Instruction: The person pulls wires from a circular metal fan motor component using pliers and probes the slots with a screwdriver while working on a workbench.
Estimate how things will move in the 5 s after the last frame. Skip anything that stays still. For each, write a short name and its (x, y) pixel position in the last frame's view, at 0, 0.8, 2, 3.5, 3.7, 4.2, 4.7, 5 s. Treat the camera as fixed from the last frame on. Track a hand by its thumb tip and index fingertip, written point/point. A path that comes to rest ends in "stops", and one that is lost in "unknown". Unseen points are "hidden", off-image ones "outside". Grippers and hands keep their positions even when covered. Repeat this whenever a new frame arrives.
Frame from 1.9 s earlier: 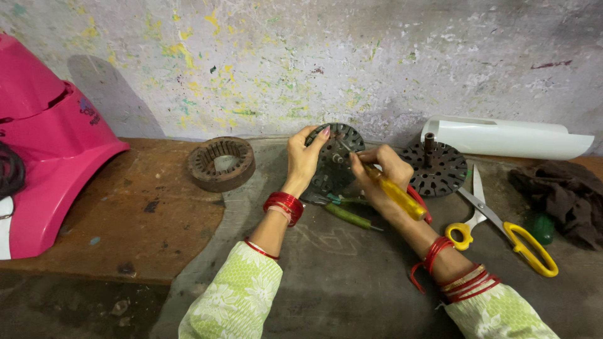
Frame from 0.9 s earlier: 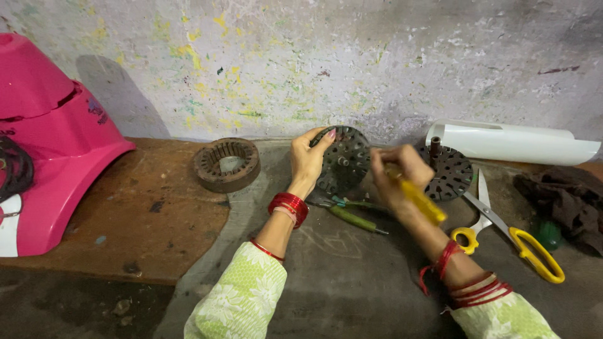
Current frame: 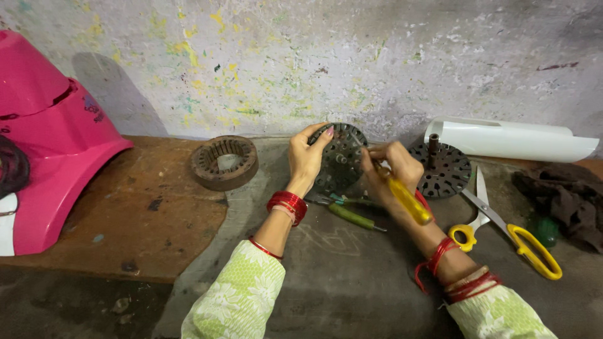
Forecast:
yellow-handled screwdriver: (397, 187) (405, 184) (408, 129) (369, 182) hidden hidden hidden hidden
green-handled pliers: (344, 207) (344, 207) (344, 207) (351, 195) (367, 179) (362, 168) stops
right hand: (363, 148)/(373, 154) (369, 144)/(379, 151) (381, 141)/(398, 144) (354, 213)/(360, 200) (358, 191)/(371, 201) (359, 175)/(370, 188) (357, 175)/(370, 186) (355, 176)/(371, 193)

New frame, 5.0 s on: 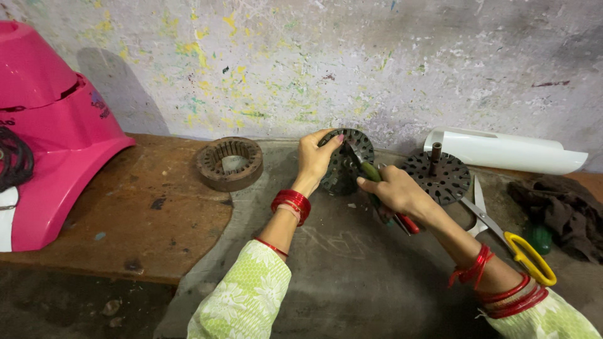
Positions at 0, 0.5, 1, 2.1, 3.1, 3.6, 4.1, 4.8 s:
right hand: (360, 179)/(374, 196) (360, 177)/(367, 197) (350, 192)/(359, 192) (355, 175)/(349, 194) (355, 173)/(357, 192) (353, 181)/(366, 191) (348, 189)/(358, 191) (347, 195)/(362, 197)

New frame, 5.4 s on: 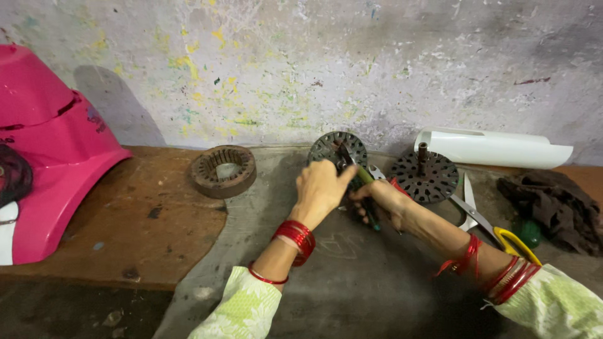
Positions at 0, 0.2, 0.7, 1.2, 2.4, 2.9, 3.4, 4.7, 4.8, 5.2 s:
green-handled pliers: (360, 178) (357, 175) (359, 172) (359, 172) (356, 175) (355, 175) (355, 175) (372, 176) (369, 177) (351, 205)
left hand: (357, 167)/(334, 183) (374, 176)/(343, 201) (374, 176)/(370, 185) (386, 176)/(379, 195) (373, 173)/(375, 185) (374, 172)/(375, 182) (374, 172)/(374, 184) (375, 168)/(349, 192) (360, 148)/(348, 172) (331, 145)/(315, 128)
right hand: (355, 196)/(355, 199) (357, 202)/(356, 202) (356, 203)/(356, 201) (356, 204)/(358, 204) (362, 188)/(359, 200) (361, 185)/(356, 200) (361, 186)/(357, 200) (368, 190)/(372, 191) (368, 195)/(382, 176) (348, 187)/(371, 177)

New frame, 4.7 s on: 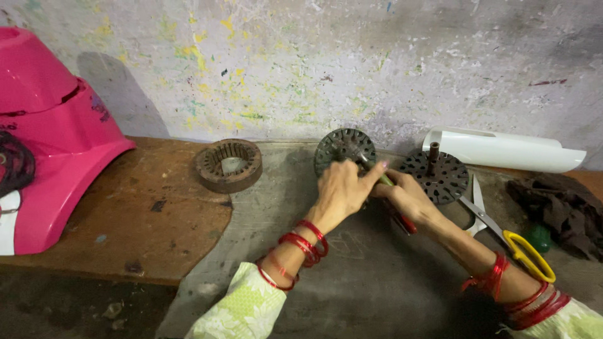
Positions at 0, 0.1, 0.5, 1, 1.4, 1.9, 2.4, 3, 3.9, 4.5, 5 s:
green-handled pliers: (379, 176) (375, 178) (356, 207) (350, 204) stops
left hand: (382, 168)/(353, 192) (367, 147)/(353, 171) (337, 143)/(320, 125) (345, 147)/(330, 129) (353, 145)/(330, 131) (346, 140)/(331, 130) (344, 139)/(331, 129) (345, 138)/(331, 128) (333, 138)/(329, 131) (344, 139)/(329, 132) (344, 139)/(329, 129)
right hand: (373, 191)/(377, 191) (372, 195)/(387, 176) (352, 187)/(377, 177) (363, 144)/(365, 131) (375, 146)/(373, 134) (376, 150)/(375, 141) (363, 145)/(370, 132) (353, 141)/(364, 131) (352, 140)/(363, 132) (364, 137)/(362, 132) (354, 142)/(361, 133)

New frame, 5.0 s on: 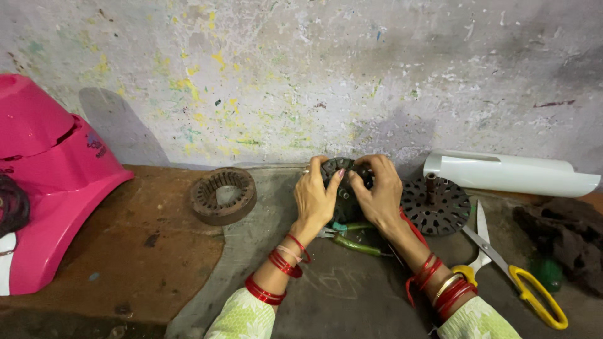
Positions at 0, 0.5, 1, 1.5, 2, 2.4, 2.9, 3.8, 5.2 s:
green-handled pliers: (347, 235) (347, 235) (347, 235) (347, 235) (347, 235) (347, 235) (347, 235) (347, 235) (345, 203)
left hand: (341, 169)/(326, 160) (340, 169)/(328, 159) (346, 171)/(331, 155) (345, 174)/(332, 154) (338, 171)/(333, 155) (346, 178)/(334, 156) (348, 175)/(335, 156) (337, 173)/(338, 152) (335, 189)/(326, 176)
right hand: (351, 173)/(358, 164) (352, 174)/(360, 166) (354, 173)/(362, 166) (352, 174)/(363, 168) (354, 173)/(364, 168) (350, 170)/(363, 167) (355, 170)/(364, 167) (359, 261)/(355, 224) (339, 215)/(344, 221)

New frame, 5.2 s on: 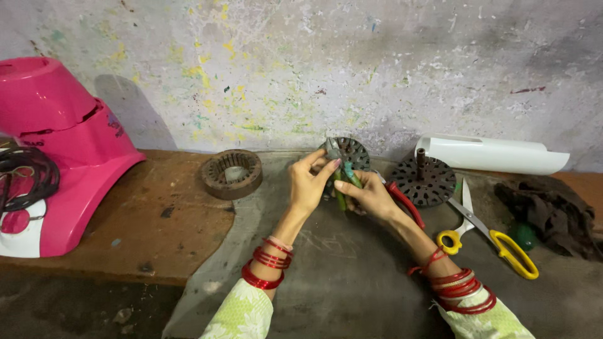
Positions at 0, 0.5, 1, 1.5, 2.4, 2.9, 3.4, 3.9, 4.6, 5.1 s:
green-handled pliers: (343, 174) (344, 173) (348, 168) (354, 173) (353, 180) (350, 178) (348, 181) (358, 174) (363, 177) (367, 178)
left hand: (335, 161)/(326, 151) (335, 160)/(335, 158) (343, 168)/(347, 165) (348, 172)/(342, 161) (349, 168)/(348, 161) (343, 164)/(346, 156) (340, 159)/(347, 157) (336, 128)/(331, 123) (333, 145)/(330, 136) (334, 152)/(336, 136)
right hand: (338, 184)/(342, 191) (343, 179)/(342, 179) (360, 170)/(355, 175) (352, 179)/(357, 181) (343, 190)/(354, 175) (344, 199)/(355, 174) (345, 196)/(346, 182) (365, 177)/(352, 190) (368, 183)/(371, 195) (363, 185)/(371, 196)

